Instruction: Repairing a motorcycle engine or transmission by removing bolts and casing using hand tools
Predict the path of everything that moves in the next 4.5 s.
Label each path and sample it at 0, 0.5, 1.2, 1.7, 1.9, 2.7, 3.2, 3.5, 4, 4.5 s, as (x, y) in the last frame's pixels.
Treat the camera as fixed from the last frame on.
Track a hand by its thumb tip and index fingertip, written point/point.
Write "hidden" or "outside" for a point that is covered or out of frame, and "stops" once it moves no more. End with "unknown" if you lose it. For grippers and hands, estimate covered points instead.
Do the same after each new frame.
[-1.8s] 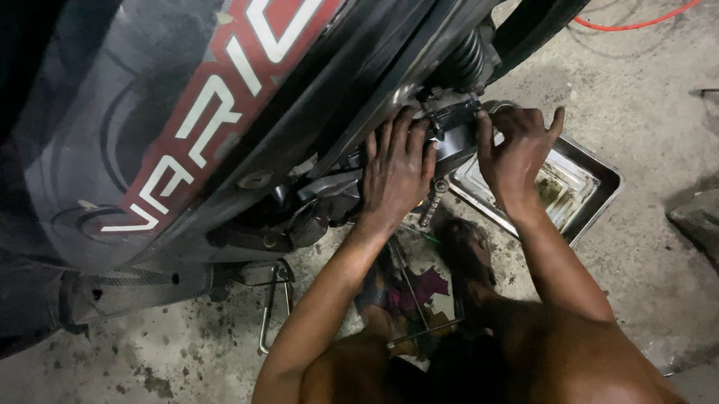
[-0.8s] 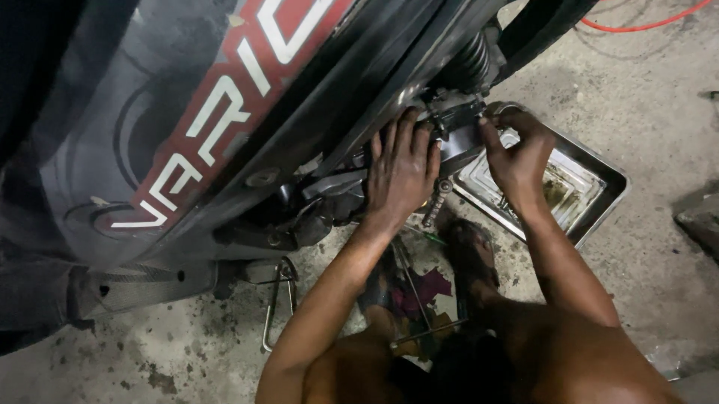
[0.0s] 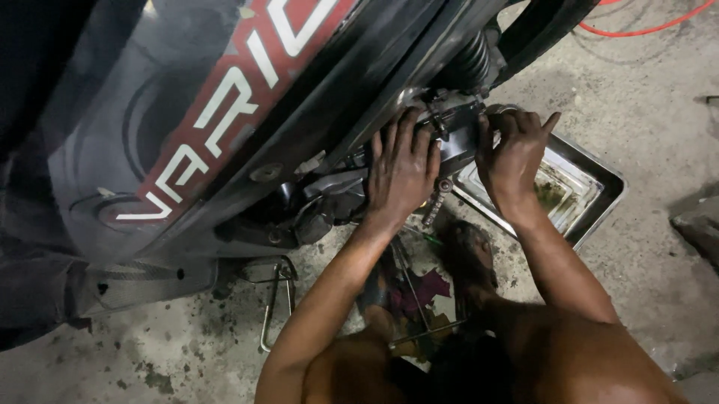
small steel cover bolt: hidden hidden hidden hidden hidden hidden hidden hidden (490, 142) (478, 130)
left hand: (439, 141)/(430, 127) (436, 139)/(428, 123) (435, 140)/(432, 123) (435, 139)/(437, 120) (435, 141)/(440, 121) (443, 135)/(441, 113) (440, 136)/(438, 112) (443, 137)/(439, 113) (439, 141)/(418, 136) (445, 150)/(426, 140)
right hand: (479, 119)/(490, 126) (477, 120)/(486, 119) (478, 118)/(488, 124) (479, 121)/(486, 124) (479, 120)/(488, 120) (534, 181)/(537, 178) (521, 205)/(522, 209) (519, 206)/(521, 210) (497, 148)/(494, 148) (484, 130)/(484, 129)

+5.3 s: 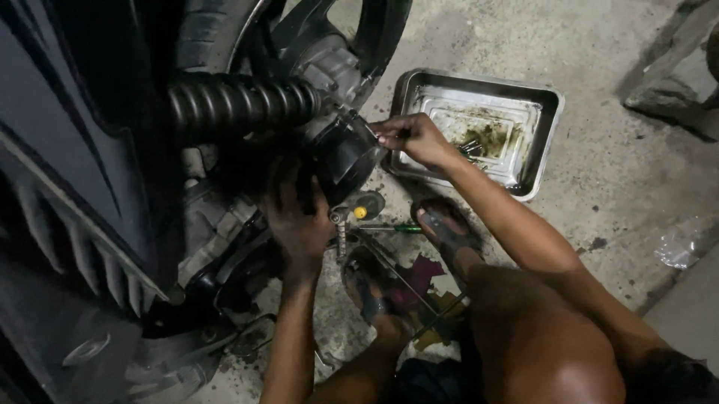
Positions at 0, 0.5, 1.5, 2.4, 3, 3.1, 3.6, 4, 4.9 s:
left hand: (322, 186)/(309, 177) (314, 174)/(293, 174) (318, 177)/(299, 180) (320, 178)/(293, 171) (318, 173)/(295, 169) (315, 174)/(296, 171) (321, 172)/(297, 168) (320, 172)/(295, 172) (315, 175)/(295, 175)
right hand: (378, 138)/(373, 125) (376, 130)/(380, 129) (376, 130)/(379, 132) (374, 123)/(376, 133) (373, 125)/(377, 133) (374, 130)/(374, 134) (374, 124)/(376, 132) (374, 127)/(379, 127) (380, 123)/(384, 129)

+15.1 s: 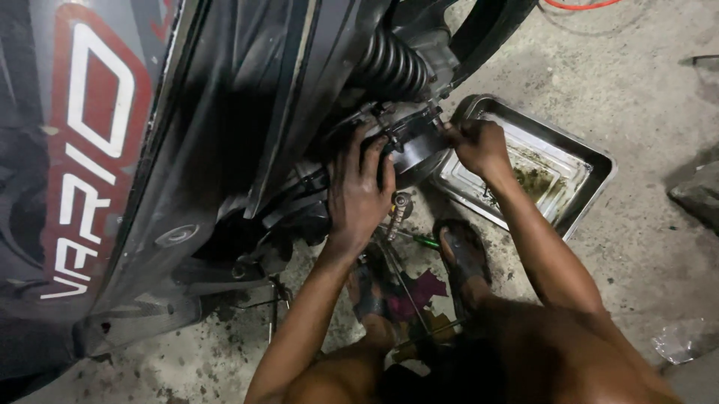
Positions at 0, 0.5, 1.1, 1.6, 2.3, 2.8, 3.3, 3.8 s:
left hand: (389, 155)/(386, 139) (388, 155)/(387, 140) (385, 150)/(369, 125) (372, 118)/(371, 106) (365, 249)/(368, 249) (347, 220)/(347, 216) (332, 258)/(345, 231) (310, 303)/(292, 256)
right hand: (450, 131)/(452, 136) (457, 133)/(458, 134) (449, 125)/(451, 128) (453, 130)/(456, 136) (440, 157)/(470, 120) (430, 139)/(414, 144) (427, 170)/(454, 139) (318, 202)/(278, 188)

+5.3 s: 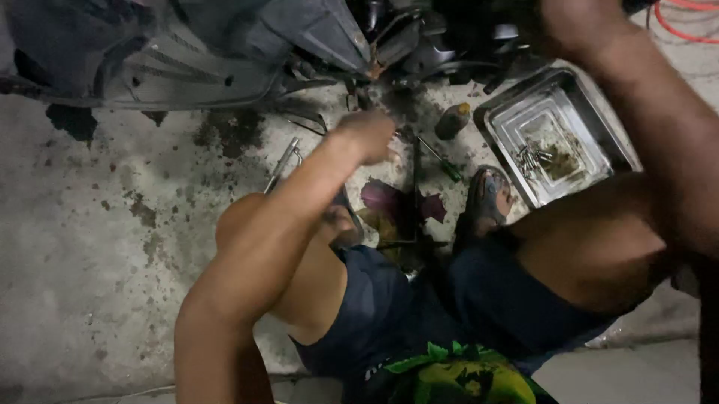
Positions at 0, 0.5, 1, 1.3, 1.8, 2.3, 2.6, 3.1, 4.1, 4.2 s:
handful of steel bolts: hidden hidden hidden hidden hidden (549, 163) (551, 166) (534, 121) (516, 102) (517, 101)
left hand: (398, 160)/(386, 135) (433, 121)/(432, 68) (455, 140)/(459, 112) (427, 164)/(422, 142) (418, 148)/(403, 128) (430, 158)/(427, 139) (496, 162)/(494, 151) (515, 113)/(516, 117) (498, 101)/(497, 101) (506, 102)/(503, 100)

